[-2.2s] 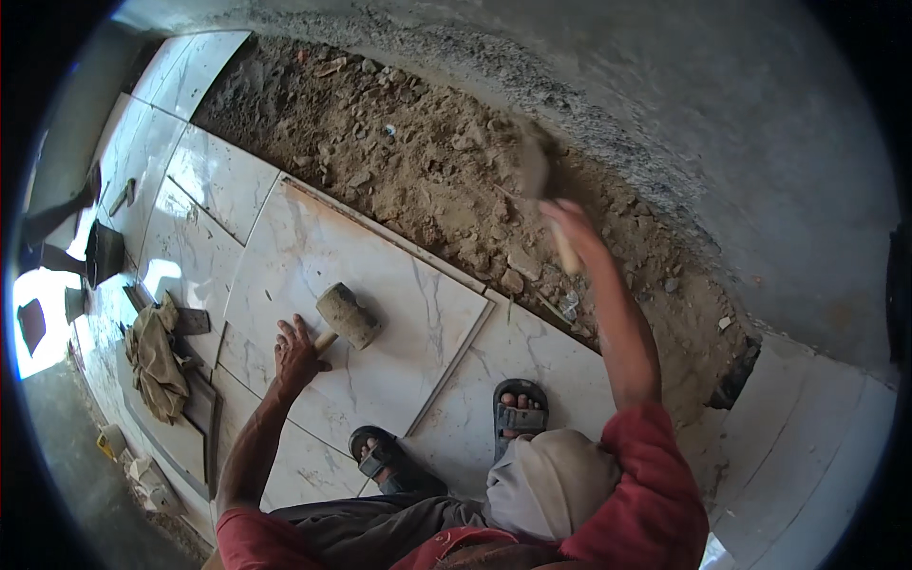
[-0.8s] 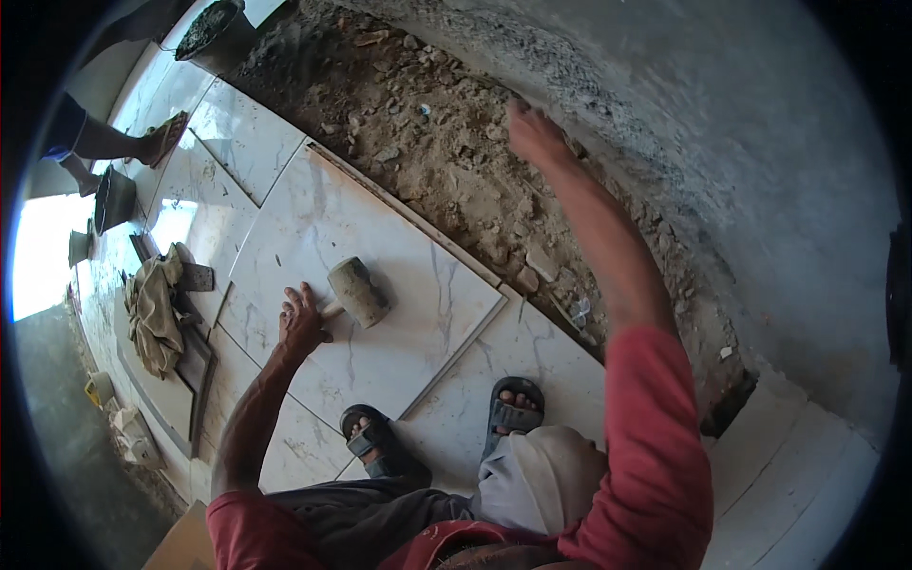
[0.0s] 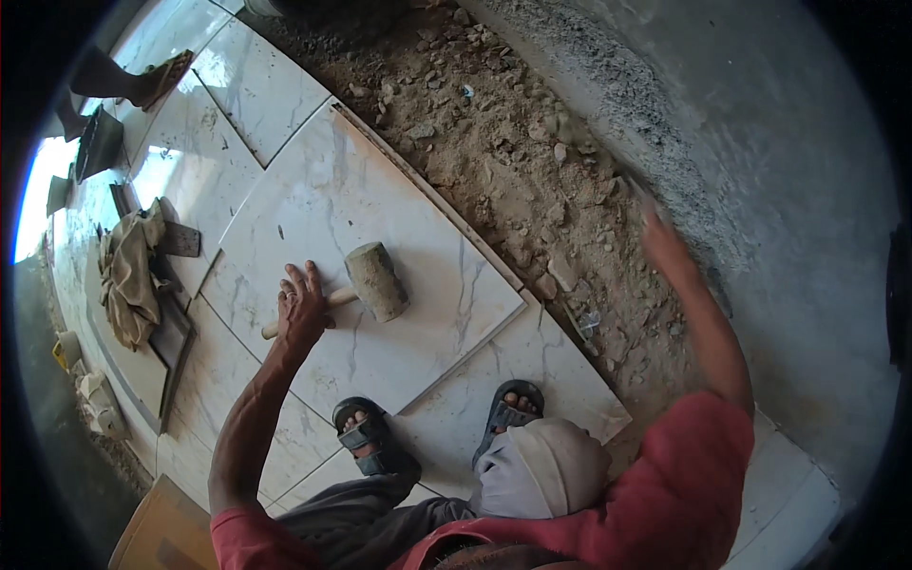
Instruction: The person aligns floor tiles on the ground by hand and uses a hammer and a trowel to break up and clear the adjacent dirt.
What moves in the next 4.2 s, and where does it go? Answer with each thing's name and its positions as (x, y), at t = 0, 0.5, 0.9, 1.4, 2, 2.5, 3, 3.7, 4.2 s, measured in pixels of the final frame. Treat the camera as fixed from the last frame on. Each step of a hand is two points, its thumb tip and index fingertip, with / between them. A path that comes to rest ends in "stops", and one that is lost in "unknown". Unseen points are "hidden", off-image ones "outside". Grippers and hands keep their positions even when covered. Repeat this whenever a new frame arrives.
metal trowel with wooden handle: (638, 195) (684, 277) (658, 234) (697, 400) (703, 379) (709, 394) (695, 319) (709, 399) (712, 402)
left hand: (326, 324)/(307, 263) (318, 319)/(302, 260) (316, 316)/(309, 263) (310, 308)/(299, 252) stops
right hand: (645, 225)/(646, 189) (685, 308)/(688, 279) (668, 280)/(678, 253) (701, 420)/(717, 400) (695, 409)/(708, 393) (696, 417)/(710, 406) (693, 360)/(702, 335) (697, 419)/(708, 408) (692, 429)/(709, 413)

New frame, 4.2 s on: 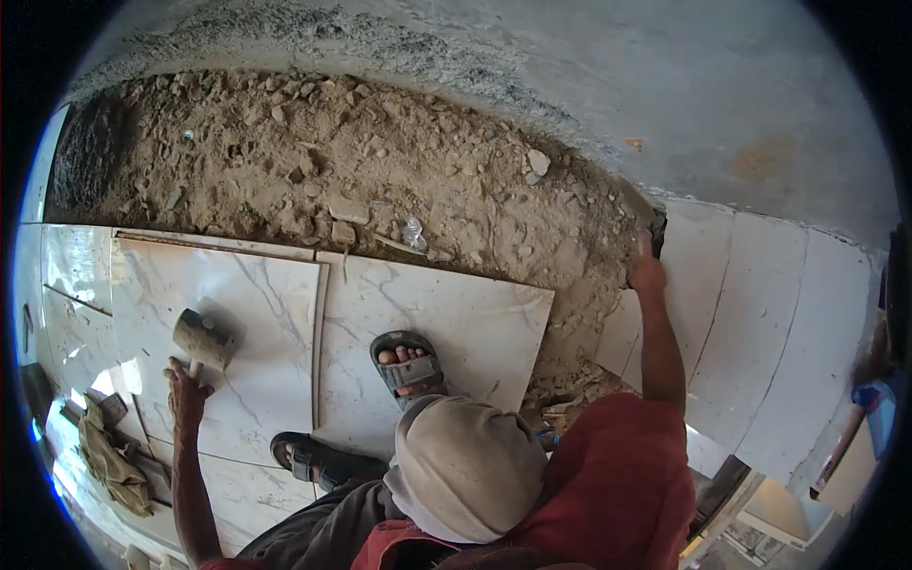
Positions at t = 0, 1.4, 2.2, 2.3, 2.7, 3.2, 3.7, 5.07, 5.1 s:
metal trowel with wooden handle: (640, 221) (623, 236) (361, 186) (318, 178) (242, 146) (411, 164) (424, 149) (453, 171) (450, 174)
right hand: (637, 261)/(645, 235) (593, 251)/(590, 254) (378, 233)/(386, 221) (338, 223)/(345, 214) (252, 171)/(262, 177) (414, 201)/(413, 206) (438, 181)/(442, 185) (448, 204)/(456, 202) (459, 212)/(464, 215)

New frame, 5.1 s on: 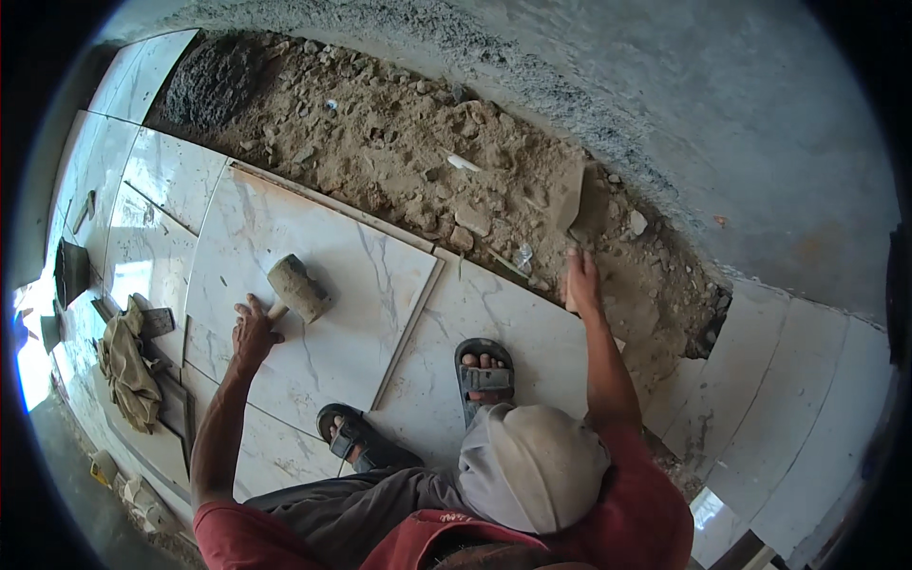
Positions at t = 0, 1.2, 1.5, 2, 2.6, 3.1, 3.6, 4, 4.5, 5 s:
metal trowel with wooden handle: (569, 215) (614, 259) (469, 209) (546, 189) (522, 177) (486, 219) (500, 173) (582, 217) (594, 246) (640, 253)
right hand: (570, 251)/(571, 255) (602, 284)/(616, 274) (483, 240)/(488, 235) (537, 252)/(534, 238) (529, 224)/(533, 218) (509, 229)/(521, 225) (504, 203)/(515, 207) (591, 253)/(596, 256) (596, 267)/(593, 273) (638, 280)/(636, 287)

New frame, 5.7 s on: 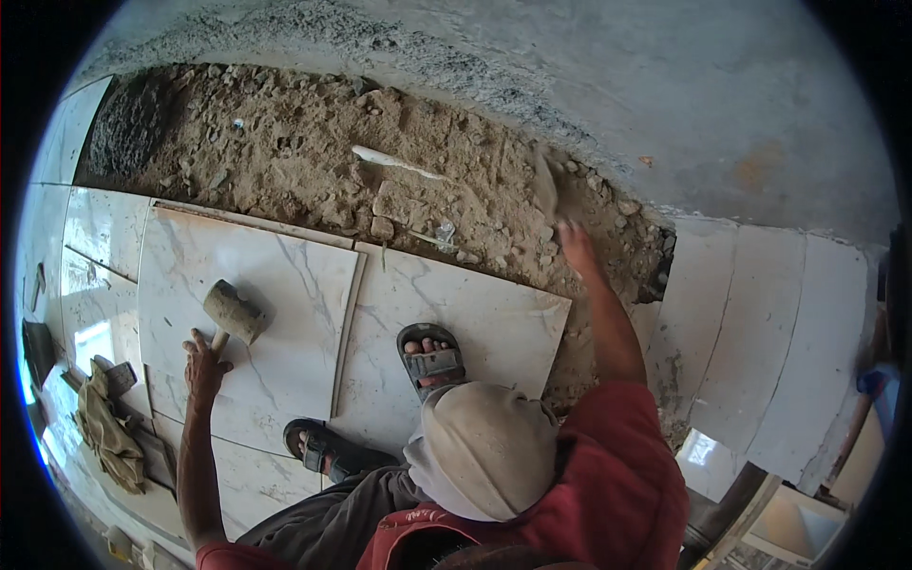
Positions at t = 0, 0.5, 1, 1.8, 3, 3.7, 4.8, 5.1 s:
metal trowel with wooden handle: (549, 199) (599, 242) (576, 252) (591, 250) (660, 262) (654, 260) (622, 268) (611, 293)
right hand: (563, 226)/(571, 225) (589, 258)/(591, 258) (579, 285)/(587, 282) (597, 282)/(605, 281) (652, 282)/(656, 286) (645, 274)/(653, 274) (613, 288)/(613, 296) (614, 317)/(627, 315)

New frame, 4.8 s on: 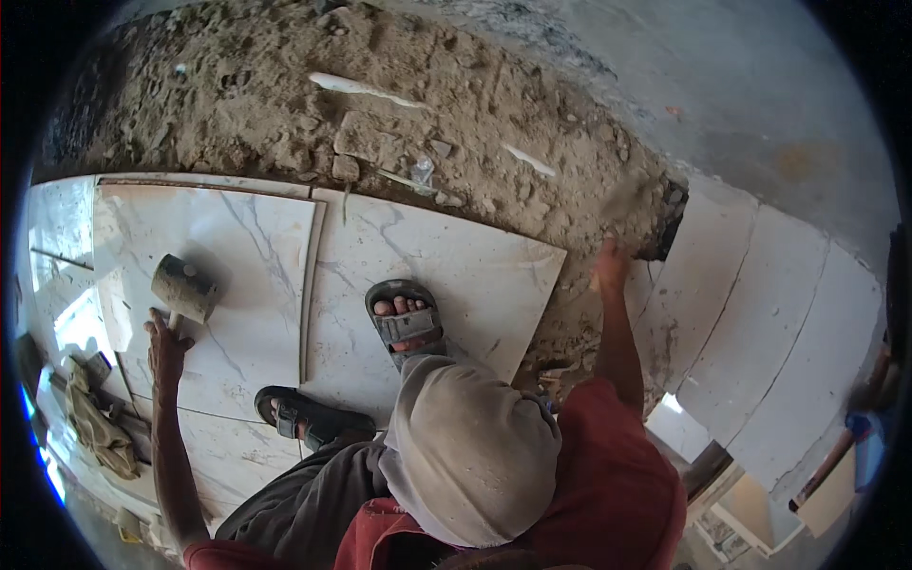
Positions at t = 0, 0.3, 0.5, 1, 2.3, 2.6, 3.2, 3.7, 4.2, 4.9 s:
metal trowel with wooden handle: (618, 217) (604, 242) (623, 235) (616, 200) (641, 222) (650, 215) (637, 229) (642, 229) (650, 227) (657, 214)
right hand: (607, 238)/(605, 245) (605, 268)/(619, 267) (620, 255)/(631, 256) (612, 219)/(622, 222) (629, 238)/(633, 246) (641, 231)/(641, 235) (627, 245)/(623, 243) (630, 248)/(632, 248) (647, 237)/(640, 237) (650, 222)/(649, 225)

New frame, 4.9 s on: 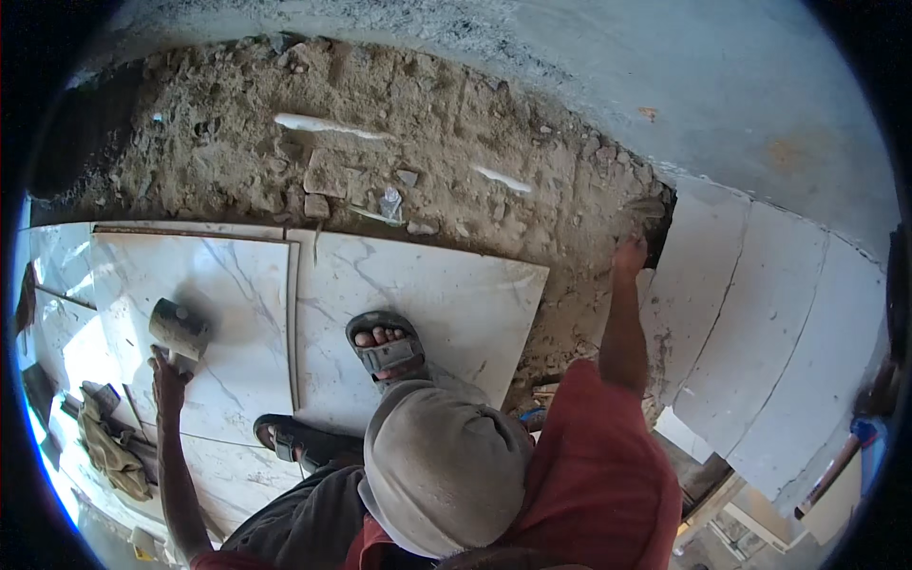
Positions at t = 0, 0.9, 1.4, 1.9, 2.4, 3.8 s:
metal trowel with wooden handle: (641, 218) (633, 213) (637, 224) (632, 243) (623, 234) (601, 249)
right hand: (635, 227)/(634, 230) (612, 232)/(619, 228) (630, 245)/(631, 241) (618, 256)/(622, 257) (612, 257)/(617, 255) (592, 270)/(597, 275)

